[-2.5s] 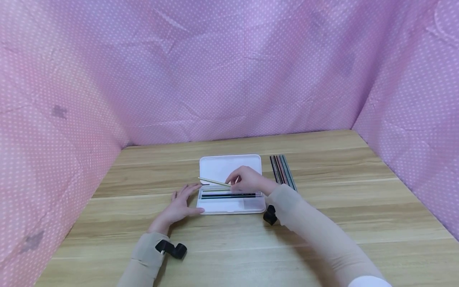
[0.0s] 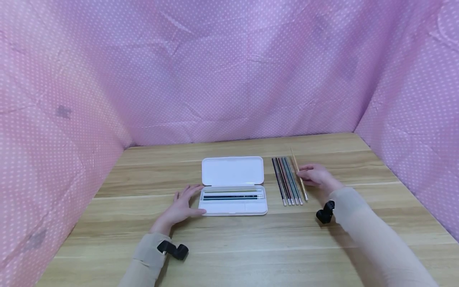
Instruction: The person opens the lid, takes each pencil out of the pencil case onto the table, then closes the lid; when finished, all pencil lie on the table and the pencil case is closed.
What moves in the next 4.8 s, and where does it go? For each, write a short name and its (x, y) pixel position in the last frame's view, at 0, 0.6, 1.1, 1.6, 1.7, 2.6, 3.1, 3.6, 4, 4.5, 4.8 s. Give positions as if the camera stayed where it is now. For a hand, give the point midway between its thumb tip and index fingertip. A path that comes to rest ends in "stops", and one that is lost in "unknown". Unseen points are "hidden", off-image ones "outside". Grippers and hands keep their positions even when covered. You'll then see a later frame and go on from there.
right hand: (298, 173) (298, 177) (297, 179) (297, 179) (297, 179) (296, 181) (296, 177) (285, 173) (271, 172) (254, 177) (243, 184)

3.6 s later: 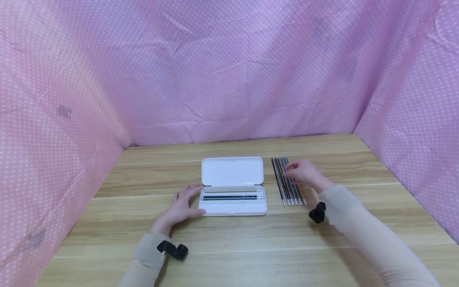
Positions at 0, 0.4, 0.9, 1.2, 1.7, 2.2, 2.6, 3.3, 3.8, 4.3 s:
black pencil: (232, 196) (232, 196) (232, 196) (232, 196) (232, 196) (232, 196) (232, 196) (231, 198) (230, 196) (227, 187)
right hand: (284, 173) (271, 173) (254, 177) (242, 184) (230, 193) (229, 198) (229, 199) (230, 202) (228, 200) (224, 190)

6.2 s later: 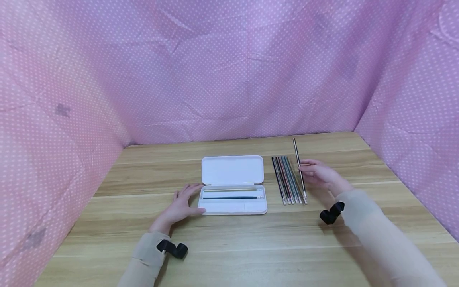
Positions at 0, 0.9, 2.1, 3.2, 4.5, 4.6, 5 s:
black pencil: (300, 169) (303, 176) (300, 178) stops
right hand: (297, 168) (301, 175) (299, 177) (299, 178) (262, 167) (258, 167) (239, 178)

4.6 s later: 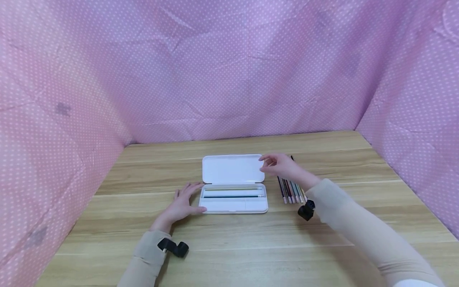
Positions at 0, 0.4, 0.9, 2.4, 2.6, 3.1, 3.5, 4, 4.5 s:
light blue pencil: (232, 196) (232, 196) (232, 196) (231, 196) (229, 193) (232, 184) (241, 181) (261, 179) (291, 172)
right hand: (259, 166) (240, 177) (227, 196) (227, 201) (225, 198) (227, 186) (236, 181) (257, 179) (288, 171)

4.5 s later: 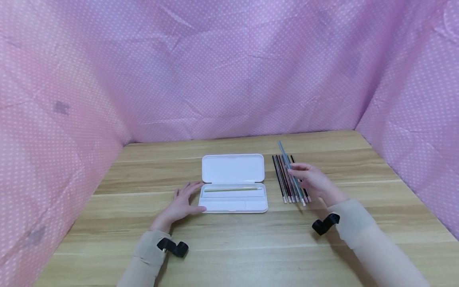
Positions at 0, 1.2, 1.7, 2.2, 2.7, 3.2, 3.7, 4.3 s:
light blue pencil: (291, 172) (309, 174) (307, 176) stops
right hand: (288, 170) (305, 174) (304, 175) (303, 175) (303, 177) (303, 176) (298, 168) (267, 167)

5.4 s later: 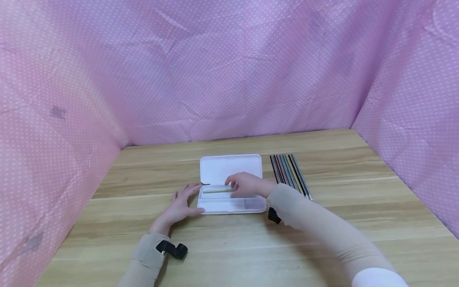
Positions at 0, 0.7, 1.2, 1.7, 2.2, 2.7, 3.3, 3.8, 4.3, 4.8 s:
dark blue pencil: hidden hidden (230, 198) (229, 196) (227, 189) (236, 176) (264, 176) (291, 171) (308, 168) (313, 172)
right hand: (226, 193) (228, 202) (228, 202) (228, 201) (223, 193) (232, 178) (260, 176) (287, 172) (304, 168) (310, 170)

